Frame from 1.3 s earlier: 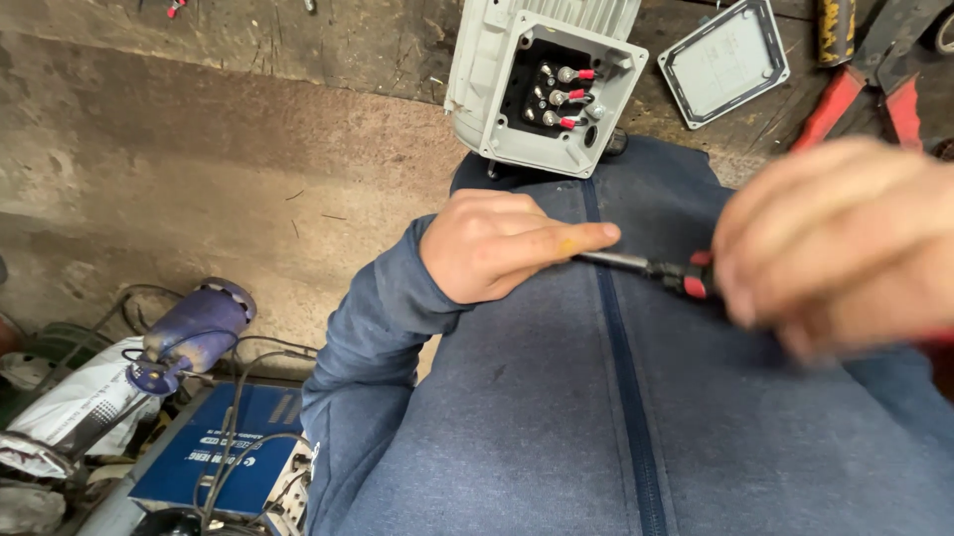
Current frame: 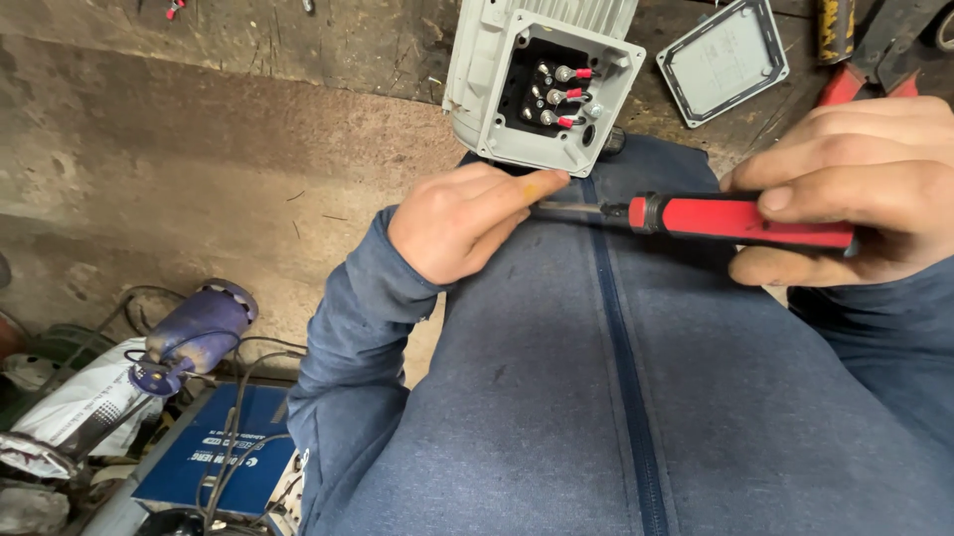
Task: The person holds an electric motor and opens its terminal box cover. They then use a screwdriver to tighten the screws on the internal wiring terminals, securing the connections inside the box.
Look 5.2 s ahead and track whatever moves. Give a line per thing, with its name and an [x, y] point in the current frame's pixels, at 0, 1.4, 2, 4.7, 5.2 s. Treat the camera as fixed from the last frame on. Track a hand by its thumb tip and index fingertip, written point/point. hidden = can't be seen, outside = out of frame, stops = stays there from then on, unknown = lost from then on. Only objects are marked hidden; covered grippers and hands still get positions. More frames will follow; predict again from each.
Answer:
red and black screwdriver: [686, 216] [630, 187] [610, 194] hidden hidden
left hand: [520, 215]/[558, 170] [495, 169]/[546, 95] [519, 166]/[554, 87] [500, 140]/[524, 114] [523, 170]/[519, 115]
right hand: [733, 269]/[764, 198] [644, 241]/[709, 193] [624, 245]/[657, 215] unknown

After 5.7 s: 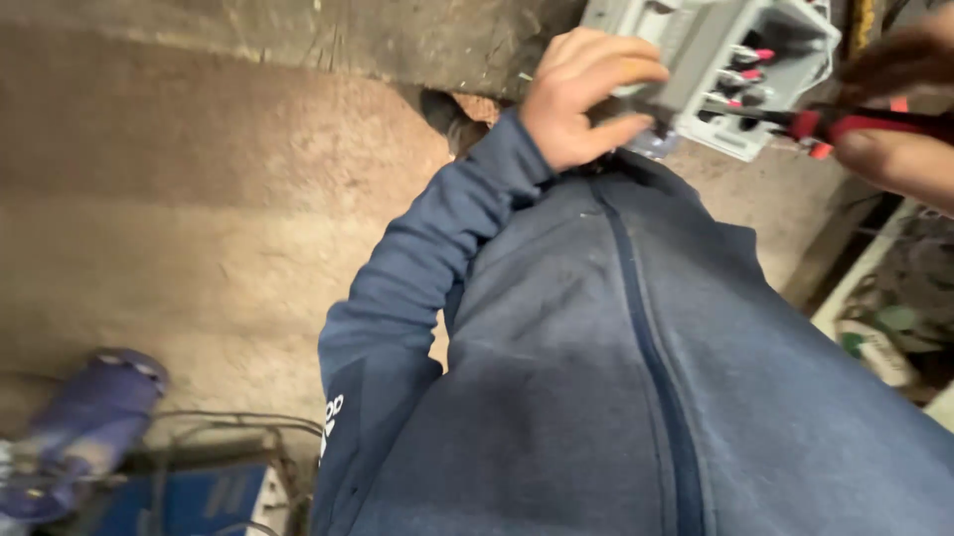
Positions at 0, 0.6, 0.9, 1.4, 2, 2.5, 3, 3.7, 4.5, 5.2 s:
red and black screwdriver: [835, 124] [794, 120] [801, 135] [800, 134] [771, 170] [760, 171] [794, 185] [783, 187] [802, 186] [798, 193]
left hand: [639, 119]/[654, 68] [725, 120]/[761, 95] [715, 122]/[756, 102] [735, 156]/[815, 93] [732, 191]/[773, 135] [693, 192]/[766, 101] [663, 177]/[749, 72] [671, 173]/[747, 83] [663, 178]/[743, 79] [666, 174]/[736, 86]
right hand: [862, 151]/[853, 89] [771, 150]/[812, 122] [909, 192]/[877, 140] [791, 183]/[873, 153] [825, 192]/[817, 150] [791, 210]/[841, 186] [837, 206]/[793, 212] [822, 219]/[769, 191] [806, 277]/[797, 170] [832, 262]/[794, 231]

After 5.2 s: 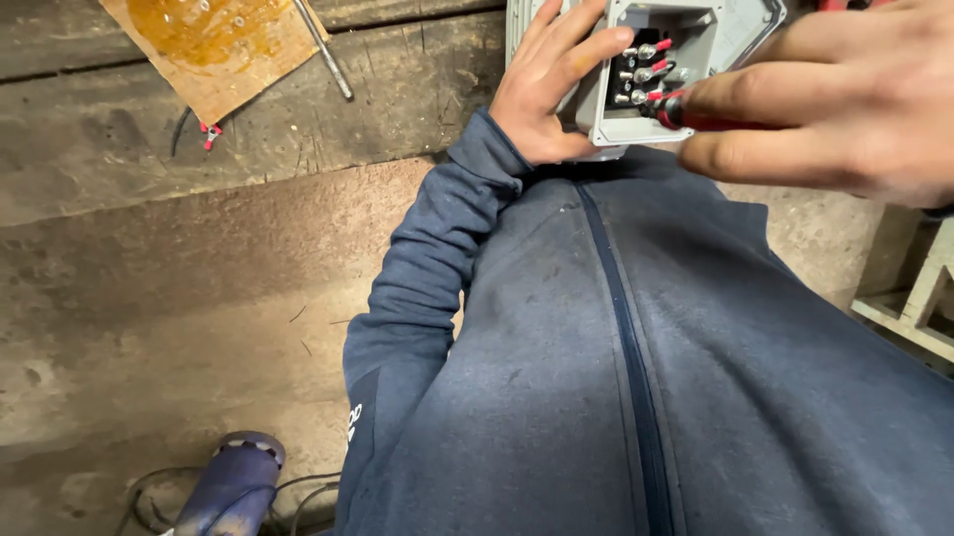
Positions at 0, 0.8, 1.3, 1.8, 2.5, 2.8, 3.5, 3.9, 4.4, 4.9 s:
red and black screwdriver: [692, 110] [762, 102] [776, 103] [773, 94] [770, 114] [739, 118] [724, 130] [719, 131] [713, 133] [706, 135]
left hand: [610, 138]/[618, 34] [709, 140]/[733, 62] [702, 130]/[725, 66] [704, 122]/[734, 58] [724, 147]/[745, 64] [730, 155]/[754, 74] [705, 160]/[734, 119] [679, 179]/[696, 136] [657, 184]/[674, 116] [658, 184]/[676, 109]
right hand: [759, 166]/[703, 148] [781, 151]/[806, 60] [871, 157]/[877, 105] [839, 157]/[846, 94] [831, 168]/[846, 121] [805, 157]/[776, 118] [797, 165]/[754, 149] [735, 185]/[777, 110] [691, 186]/[752, 146] [734, 196]/[741, 147]

